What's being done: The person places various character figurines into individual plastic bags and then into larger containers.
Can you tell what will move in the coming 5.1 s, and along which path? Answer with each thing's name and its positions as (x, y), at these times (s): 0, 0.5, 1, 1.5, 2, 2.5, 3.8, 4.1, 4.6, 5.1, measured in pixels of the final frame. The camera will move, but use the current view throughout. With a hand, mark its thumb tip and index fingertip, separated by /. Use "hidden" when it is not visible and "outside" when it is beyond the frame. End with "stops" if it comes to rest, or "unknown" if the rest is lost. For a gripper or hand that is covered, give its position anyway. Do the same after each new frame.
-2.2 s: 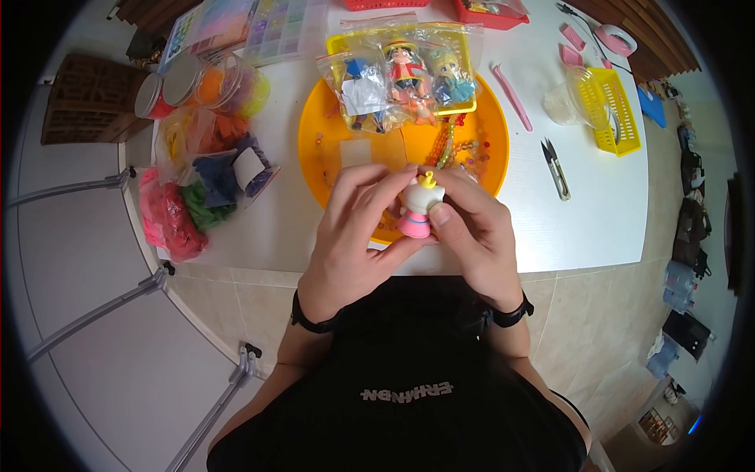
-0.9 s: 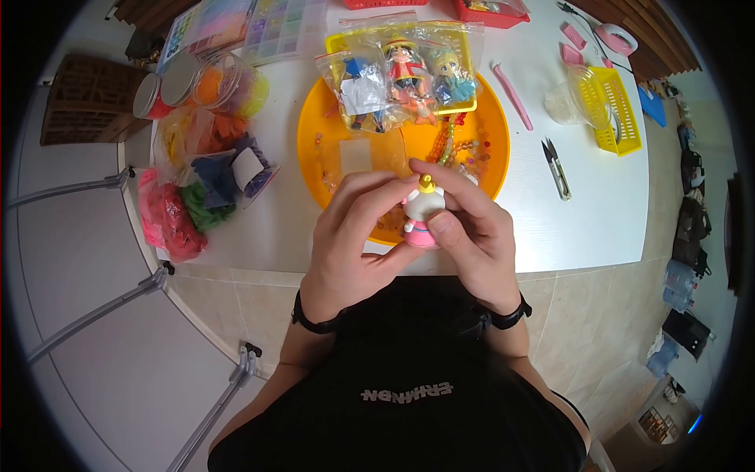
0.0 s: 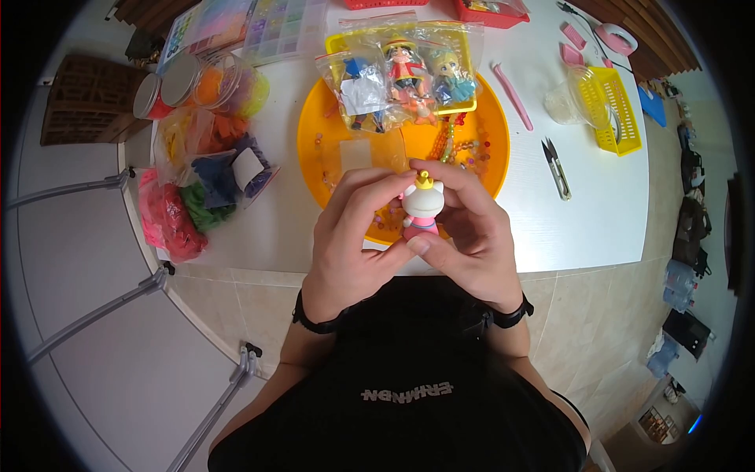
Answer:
left hand: (422, 229)/(412, 176) (421, 233)/(410, 174) (425, 227)/(429, 182) (425, 231)/(413, 180) (426, 229)/(426, 181) (434, 247)/(415, 179) (424, 235)/(425, 176) (418, 232)/(409, 170) (438, 256)/(418, 175) (433, 255)/(410, 187)
right hand: (410, 245)/(416, 163) (403, 248)/(414, 162) (410, 222)/(425, 180) (440, 204)/(418, 175) (421, 213)/(418, 185) (453, 190)/(422, 181) (414, 226)/(450, 188) (444, 202)/(447, 190) (448, 198)/(422, 194) (436, 197)/(416, 216)

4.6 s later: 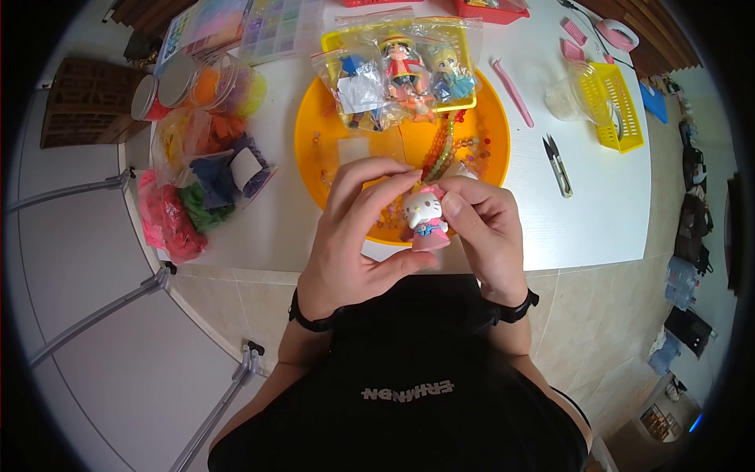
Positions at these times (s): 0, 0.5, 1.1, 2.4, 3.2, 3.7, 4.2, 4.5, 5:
Hello Kitty figurine: (426, 217) (417, 217) (415, 211) (458, 178) (452, 222) (440, 193) (418, 205) (406, 214) (408, 218)
clear zip bag: (368, 146) (368, 146) (368, 146) (393, 164) (388, 216) (403, 215) (397, 214) (396, 218) (407, 223)
left hand: (437, 256)/(416, 175) (432, 255)/(408, 186) (408, 233)/(403, 169) (371, 193)/(373, 189) (423, 247)/(389, 158) (427, 237)/(403, 168) (423, 229)/(403, 164) (419, 226)/(408, 170) (432, 244)/(410, 174)
right hand: (446, 198)/(421, 194) (435, 197)/(414, 215) (434, 204)/(407, 183) (468, 183)/(455, 154) (449, 238)/(447, 190) (445, 212)/(457, 169) (424, 225)/(428, 194) (417, 218)/(417, 198) (425, 213)/(419, 194)

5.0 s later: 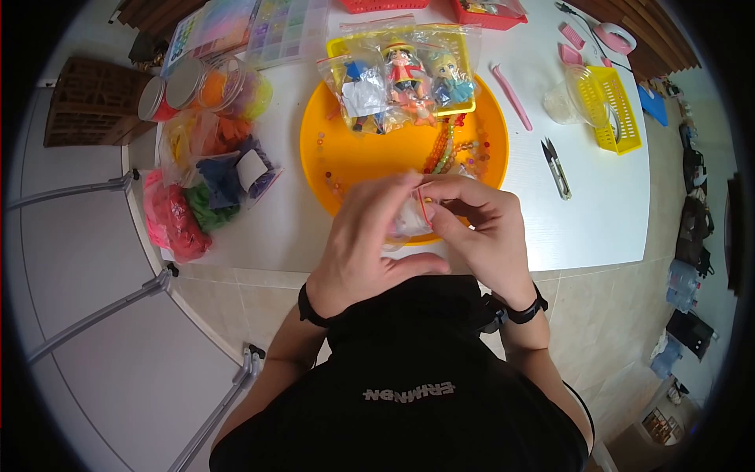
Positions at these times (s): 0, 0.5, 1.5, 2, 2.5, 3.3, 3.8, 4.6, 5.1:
Hello Kitty figurine: (409, 217) (400, 214) (395, 238) (401, 237) (408, 245) (395, 238) (388, 228) (444, 68) (433, 55)
clear zip bag: (408, 219) (403, 217) (402, 224) (406, 223) (408, 234) (403, 223) (400, 217) (445, 53) (430, 42)
left hand: (433, 243)/(411, 174) (404, 219)/(401, 187) (374, 203)/(378, 202) (375, 207)/(375, 204) (402, 219)/(394, 207) (375, 212)/(372, 204) (369, 204)/(365, 195) (311, 189)/(331, 177) (308, 188)/(332, 182)
right hand: (426, 213)/(420, 194) (445, 213)/(449, 175) (433, 208)/(434, 196) (433, 211)/(433, 199) (425, 216)/(422, 205) (429, 210)/(429, 193) (396, 247)/(411, 199) (464, 34)/(468, 40) (448, 25)/(453, 28)

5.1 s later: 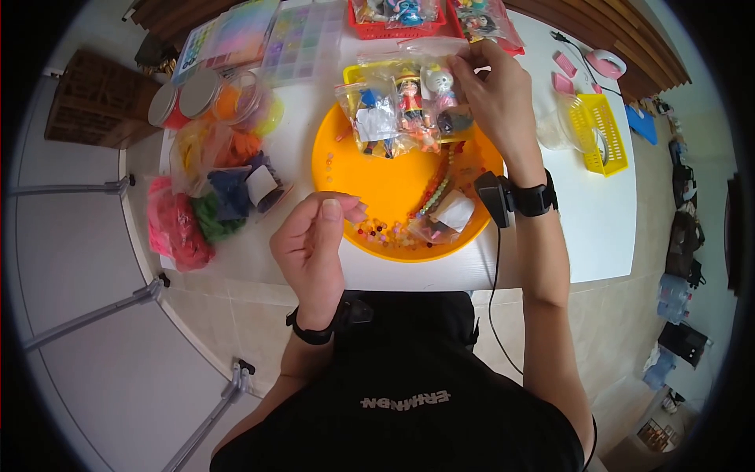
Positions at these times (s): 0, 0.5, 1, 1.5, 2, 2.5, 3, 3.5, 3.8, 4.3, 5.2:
black-haired girl figurine: (439, 221) (439, 221) (439, 221) (439, 221) (432, 222) (436, 212) (416, 203) (416, 205) (418, 208) (429, 210) (397, 193)
clear zip bag with white label: (446, 215) (446, 215) (446, 215) (446, 215) (431, 222) (434, 209) (419, 205) (422, 214) (425, 214) (436, 215) (396, 194)
left hand: (328, 205)/(349, 200) (337, 205)/(356, 202) (347, 205)/(367, 203) (353, 202)/(368, 199) (362, 202)/(375, 201) (368, 206)/(373, 194) (404, 222)/(399, 205) (399, 221)/(394, 200) (393, 219)/(395, 200) (393, 212)/(390, 193) (374, 199)/(372, 183)
right hand: (456, 60)/(460, 62) (448, 133)/(478, 72) (423, 157)/(440, 95) (451, 160)/(457, 113) (451, 226)/(454, 204) (462, 215)/(463, 201) (438, 193)/(434, 194) (451, 187)/(442, 183) (459, 186)/(449, 186) (453, 204)/(445, 206) (404, 217)/(417, 176)

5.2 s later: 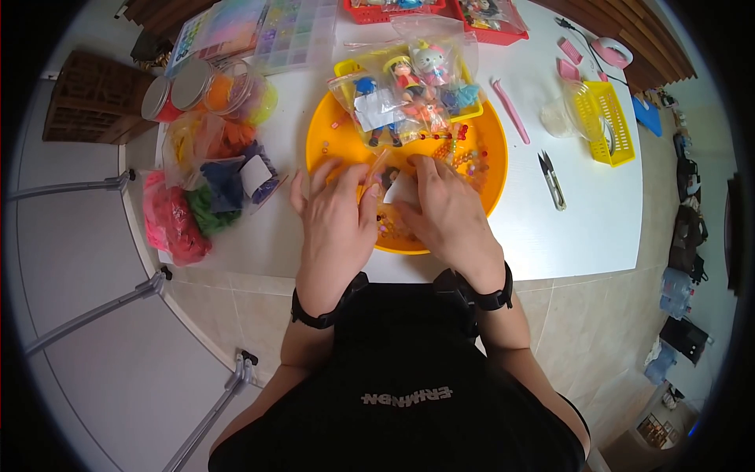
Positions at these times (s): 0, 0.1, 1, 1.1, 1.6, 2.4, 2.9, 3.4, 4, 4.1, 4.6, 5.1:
black-haired girl figurine: (394, 182) (394, 182) (409, 203) (406, 205) hidden hidden (405, 209) (401, 207) (408, 201) (405, 199) (400, 203) (410, 212)
clear zip bag with white label: (393, 183) (393, 183) (402, 207) (398, 209) (401, 213) (402, 199) (404, 208) (404, 200) (404, 192) (402, 191) (414, 204) (409, 212)
left hand: (370, 188)/(369, 171) (368, 185)/(367, 171) (377, 206)/(381, 210) (380, 206)/(384, 210) (388, 212)/(393, 210) (398, 216)/(388, 227) (378, 212)/(371, 220) (383, 204)/(381, 199) (407, 222)/(403, 216) (409, 226)/(406, 220) (371, 215)/(390, 167) (395, 235)/(395, 199)
right hand: (403, 207)/(416, 164) (405, 206)/(414, 165) (420, 222)/(415, 189) (415, 225)/(410, 191) (408, 223)/(419, 221) (411, 229)/(419, 227) (430, 211)/(440, 211) (426, 203)/(435, 200) (417, 221)/(415, 196) (417, 217)/(415, 193) (424, 221)/(420, 195) (447, 211)/(442, 192)

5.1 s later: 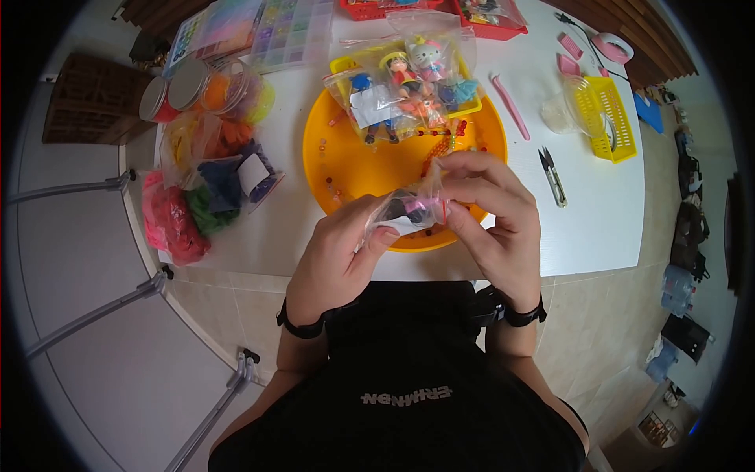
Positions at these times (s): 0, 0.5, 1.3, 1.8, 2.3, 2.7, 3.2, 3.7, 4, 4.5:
black-haired girl figurine: (406, 210) (433, 191) (438, 201) (424, 220) (423, 229) (424, 227) (425, 226) (424, 222) (426, 221) (426, 210)
clear zip bag with white label: (406, 210) (405, 199) (383, 200) (375, 179) stops
left hand: (392, 233)/(393, 197) (363, 205)/(386, 210) (372, 210)/(351, 163) (415, 269)/(406, 166) (423, 272)/(417, 177) (421, 267)/(419, 176) (422, 265)/(418, 172) (425, 275)/(410, 168) (429, 268)/(416, 167) (430, 258)/(417, 163)
right hand: (444, 209)/(440, 189) (474, 181)/(471, 180) (469, 165)/(460, 167) (447, 180)/(440, 182) (442, 190)/(435, 189) (442, 189)/(435, 188) (442, 187)/(435, 186) (442, 182)/(434, 183) (444, 180)/(436, 181) (448, 178)/(441, 174)

